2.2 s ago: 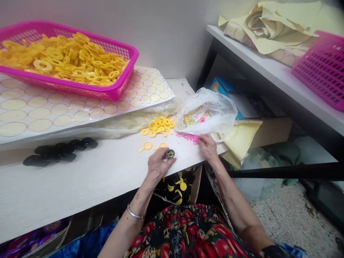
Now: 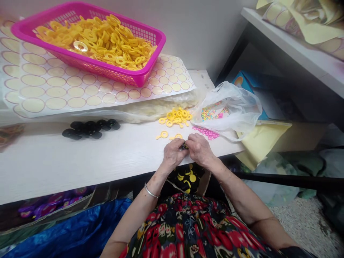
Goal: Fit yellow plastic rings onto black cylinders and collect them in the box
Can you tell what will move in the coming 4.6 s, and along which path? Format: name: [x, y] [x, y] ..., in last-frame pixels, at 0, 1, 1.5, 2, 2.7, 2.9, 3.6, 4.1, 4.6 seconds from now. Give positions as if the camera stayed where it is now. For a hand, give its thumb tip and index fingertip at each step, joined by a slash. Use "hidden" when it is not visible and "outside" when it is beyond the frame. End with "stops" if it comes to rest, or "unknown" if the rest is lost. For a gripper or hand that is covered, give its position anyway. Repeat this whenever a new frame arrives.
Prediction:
black plastic cylinder: [184, 146] [180, 149] [181, 149] [181, 151] [181, 152] [182, 153] [180, 153] [180, 154] [181, 156]
yellow plastic ring with tab: [178, 137] [178, 137] [175, 131] [184, 149] [184, 150] [184, 150] [182, 147] [183, 147] [186, 154]
left hand: [186, 149]/[187, 148] [183, 154]/[181, 151] [174, 148]/[170, 142] [180, 141]/[178, 140] [183, 144]/[179, 147] [184, 144]/[179, 147] [181, 143]/[176, 146] [182, 143]/[177, 146] [182, 147]/[180, 150]
right hand: [188, 145]/[186, 149] [181, 134]/[181, 138] [175, 133]/[175, 137] [182, 151]/[181, 147] [180, 152]/[179, 149] [184, 143]/[181, 146] [182, 141]/[180, 148] [181, 142]/[180, 148] [182, 145]/[182, 148]

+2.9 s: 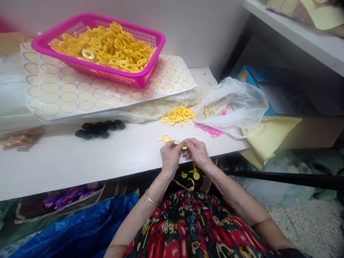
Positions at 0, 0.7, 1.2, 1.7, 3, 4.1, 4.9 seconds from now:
black plastic cylinder: [184, 150] [182, 150] [182, 152] [183, 153] [198, 158] hidden hidden
yellow plastic ring with tab: [184, 147] [180, 140] [183, 140] [189, 152] [224, 165] [222, 189] [214, 184]
tiny pink plastic piece: hidden hidden hidden hidden [199, 155] [205, 173] hidden
left hand: [185, 141]/[181, 144] [182, 140]/[178, 143] [183, 140]/[179, 144] [183, 144]/[182, 148] [201, 165]/[202, 148] [210, 184]/[216, 178] [210, 185]/[206, 180]
right hand: [186, 140]/[182, 144] [183, 139]/[182, 145] [183, 140]/[182, 146] [183, 143]/[183, 145] [197, 162]/[199, 147] [210, 185]/[194, 167] [202, 181]/[193, 168]

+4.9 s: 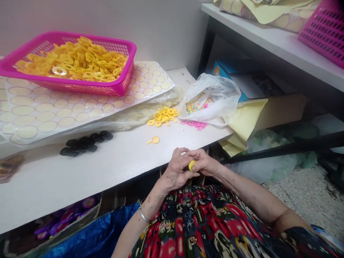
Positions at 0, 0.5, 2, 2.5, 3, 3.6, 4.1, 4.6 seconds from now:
yellow plastic ring with tab: [155, 140] [155, 140] [155, 140] [155, 140] [155, 140] [155, 140] [154, 140] [174, 150]
left hand: [200, 173]/[196, 170] [143, 147]/[139, 142] [178, 146]/[174, 140] [179, 146]/[176, 141] [180, 146]/[177, 143] [177, 146]/[178, 143] [164, 145]/[162, 139] [175, 152]/[173, 149]
right hand: [192, 170]/[183, 161] [185, 167]/[185, 163] [198, 132]/[196, 134] [189, 137]/[187, 139] [186, 136]/[185, 139] [177, 143]/[174, 146] [194, 144]/[195, 145] [182, 159]/[176, 147]

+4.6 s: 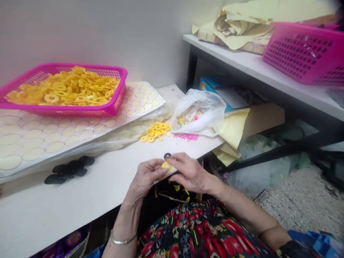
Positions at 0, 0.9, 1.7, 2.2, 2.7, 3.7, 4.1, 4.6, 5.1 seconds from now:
yellow plastic ring with tab: [167, 166] [168, 157] [169, 157] [168, 157] [171, 153] [201, 170] [230, 192] [239, 203] [237, 202]
black plastic cylinder: [167, 156] [168, 160] [169, 161] [168, 161] [170, 157] [195, 174] hidden hidden hidden
tiny pink plastic piece: [168, 156] hidden hidden [169, 156] [177, 160] [199, 170] [226, 190] [233, 200] hidden
left hand: [168, 168]/[167, 164] [167, 153]/[168, 156] [168, 152]/[169, 155] [168, 151]/[169, 155] [171, 149]/[170, 155] [204, 173]/[201, 163] [235, 204]/[231, 186] [244, 221]/[244, 203] [238, 213]/[240, 201]
right hand: [175, 175]/[168, 163] [168, 159]/[167, 159] [168, 151]/[168, 156] [167, 150]/[169, 155] [165, 156]/[170, 154] [205, 176]/[201, 164] [230, 208]/[225, 186] [241, 187]/[231, 187] [241, 213]/[229, 193]

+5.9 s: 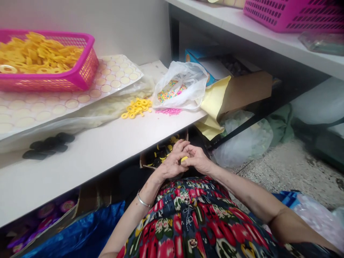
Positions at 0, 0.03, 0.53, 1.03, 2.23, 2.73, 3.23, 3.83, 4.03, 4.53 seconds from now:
yellow plastic ring with tab: [184, 160] [183, 160] [184, 161] [169, 158] hidden hidden hidden hidden hidden hidden
left hand: [189, 170]/[193, 163] [188, 169]/[192, 162] [188, 169]/[190, 163] [173, 170]/[173, 154] unknown
right hand: [183, 166]/[181, 155] [182, 165]/[181, 154] [180, 167]/[179, 160] [164, 163]/[165, 158] [174, 117]/[172, 119] [167, 119]/[165, 120] [156, 120]/[155, 122] [150, 125]/[148, 128] [150, 121]/[147, 123] [148, 110]/[149, 112]

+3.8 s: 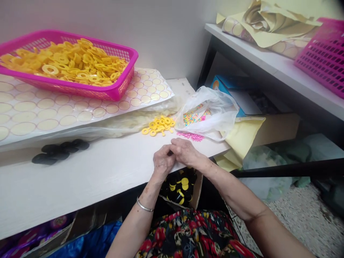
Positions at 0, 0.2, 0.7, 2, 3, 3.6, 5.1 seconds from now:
yellow plastic ring with tab: hidden hidden hidden [176, 158] [174, 148] [174, 150] [213, 187]
left hand: [176, 153]/[176, 150] [177, 153]/[176, 147] [177, 155]/[174, 147] [173, 158]/[175, 160] [171, 146]/[173, 150] [173, 144]/[173, 145] [215, 195]/[216, 188]
right hand: [174, 150]/[171, 152] [175, 147]/[172, 148] [172, 131]/[171, 131] [176, 160]/[173, 157] [173, 150]/[170, 148] [173, 142]/[173, 147] [210, 194]/[204, 179]

